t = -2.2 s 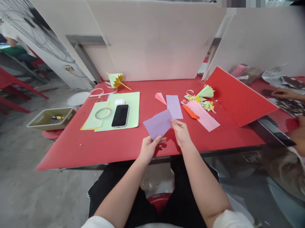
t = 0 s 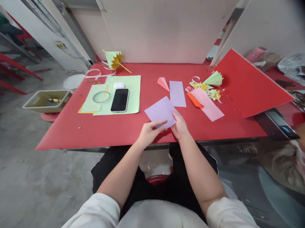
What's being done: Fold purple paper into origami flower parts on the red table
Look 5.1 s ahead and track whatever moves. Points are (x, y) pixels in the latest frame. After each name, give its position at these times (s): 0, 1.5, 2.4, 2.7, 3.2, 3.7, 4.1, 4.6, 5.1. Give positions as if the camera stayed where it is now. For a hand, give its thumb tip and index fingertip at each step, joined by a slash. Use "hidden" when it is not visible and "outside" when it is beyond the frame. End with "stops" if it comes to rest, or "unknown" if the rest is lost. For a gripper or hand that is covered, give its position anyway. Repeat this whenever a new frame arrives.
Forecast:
folded purple paper: (161, 113) (160, 113) (157, 114) (157, 114) (157, 114) (160, 111) (164, 111) (156, 116) (156, 118)
left hand: (166, 127)/(166, 121) (149, 124)/(152, 120) (157, 126)/(157, 120) (156, 125)/(156, 119) (154, 124)/(154, 119) (151, 121)/(152, 118) (144, 118)/(141, 106) (151, 121)/(153, 115) (154, 124)/(157, 118)
right hand: (172, 109)/(166, 108) (167, 119)/(166, 115) (162, 122)/(161, 117) (162, 122)/(161, 118) (164, 120)/(163, 117) (171, 115)/(172, 113) (175, 113)/(178, 111) (169, 116)/(171, 107) (170, 117)/(168, 108)

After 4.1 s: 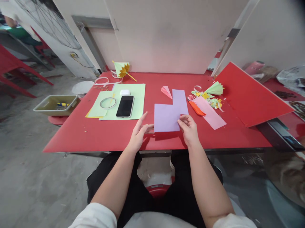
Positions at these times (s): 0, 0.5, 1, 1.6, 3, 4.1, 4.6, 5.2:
folded purple paper: (167, 118) (160, 123) (160, 125) (160, 122) (163, 124) stops
left hand: (148, 124)/(146, 113) (155, 127)/(157, 121) (158, 130)/(160, 124) (155, 130)/(160, 126) (161, 132)/(160, 123) (165, 140)/(163, 123) (165, 139)/(164, 126) (164, 136)/(163, 125)
right hand: (178, 120)/(181, 119) (172, 123)/(174, 114) (173, 124)/(172, 115) (170, 126)/(172, 123) (173, 122)/(177, 114) (169, 140)/(165, 127) (168, 136)/(172, 113) (166, 134)/(175, 112)

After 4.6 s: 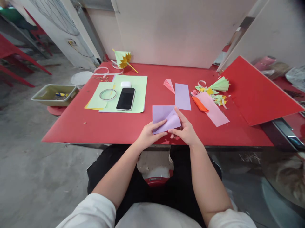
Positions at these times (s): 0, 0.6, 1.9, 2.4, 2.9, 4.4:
folded purple paper: (166, 118) (166, 117) (172, 116) (172, 116) (169, 116) (168, 117)
left hand: (167, 133)/(166, 120) (165, 131)/(165, 120) (163, 122)/(165, 119) (166, 127)/(163, 117) (163, 125)/(164, 122) (164, 125)/(163, 120)
right hand: (170, 131)/(175, 107) (168, 129)/(178, 106) (170, 118)/(168, 119) (171, 118)/(170, 121) (167, 121)/(167, 124) (167, 121)/(169, 118)

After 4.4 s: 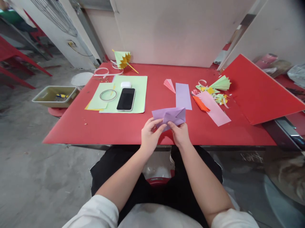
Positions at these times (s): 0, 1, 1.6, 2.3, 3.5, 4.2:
folded purple paper: (169, 117) (178, 118) (166, 116) (154, 110) (156, 117) (160, 116)
left hand: (165, 125)/(163, 120) (175, 134)/(169, 120) (164, 122)/(164, 122) (150, 114)/(146, 111) (160, 122)/(139, 106) (156, 121)/(148, 104)
right hand: (168, 121)/(169, 118) (182, 114)/(182, 111) (167, 122)/(167, 120) (164, 124)/(165, 126) (170, 124)/(170, 114) (172, 121)/(171, 119)

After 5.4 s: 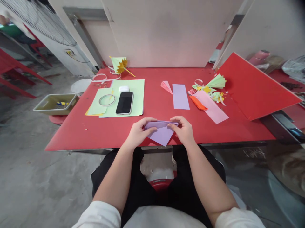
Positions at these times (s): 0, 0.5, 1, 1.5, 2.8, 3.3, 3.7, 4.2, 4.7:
folded purple paper: (161, 132) (161, 131) (161, 131) (160, 130) (159, 131) (161, 131) (164, 132) (165, 133) (167, 134)
left hand: (156, 128)/(155, 119) (154, 128)/(156, 119) (154, 128)/(155, 118) (154, 128)/(146, 108) (165, 131)/(166, 126) (168, 136)/(166, 124) (168, 138)/(164, 121) (166, 130)/(165, 124) (166, 129)/(165, 128)
right hand: (168, 124)/(169, 120) (172, 124)/(171, 122) (179, 118)/(176, 120) (173, 124)/(172, 123) (168, 125)/(168, 125) (170, 127)/(167, 125) (175, 129)/(172, 125) (172, 129)/(172, 124) (180, 128)/(177, 125)

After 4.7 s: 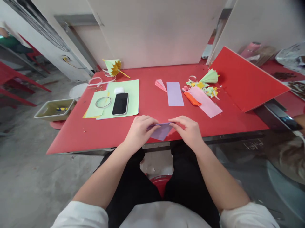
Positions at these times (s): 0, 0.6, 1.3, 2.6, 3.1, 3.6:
folded purple paper: (160, 130) (163, 149) (170, 158) (155, 131) (170, 133) (169, 130)
red plastic stool: (160, 186) (160, 186) (160, 186) hidden hidden (165, 175)
left hand: (159, 126)/(158, 125) (162, 139)/(162, 140) (162, 147)/(164, 147) (146, 125)/(147, 126) (164, 122)/(166, 127) (162, 119)/(163, 121)
right hand: (172, 123)/(169, 121) (188, 135)/(184, 128) (180, 145)/(179, 147) unknown

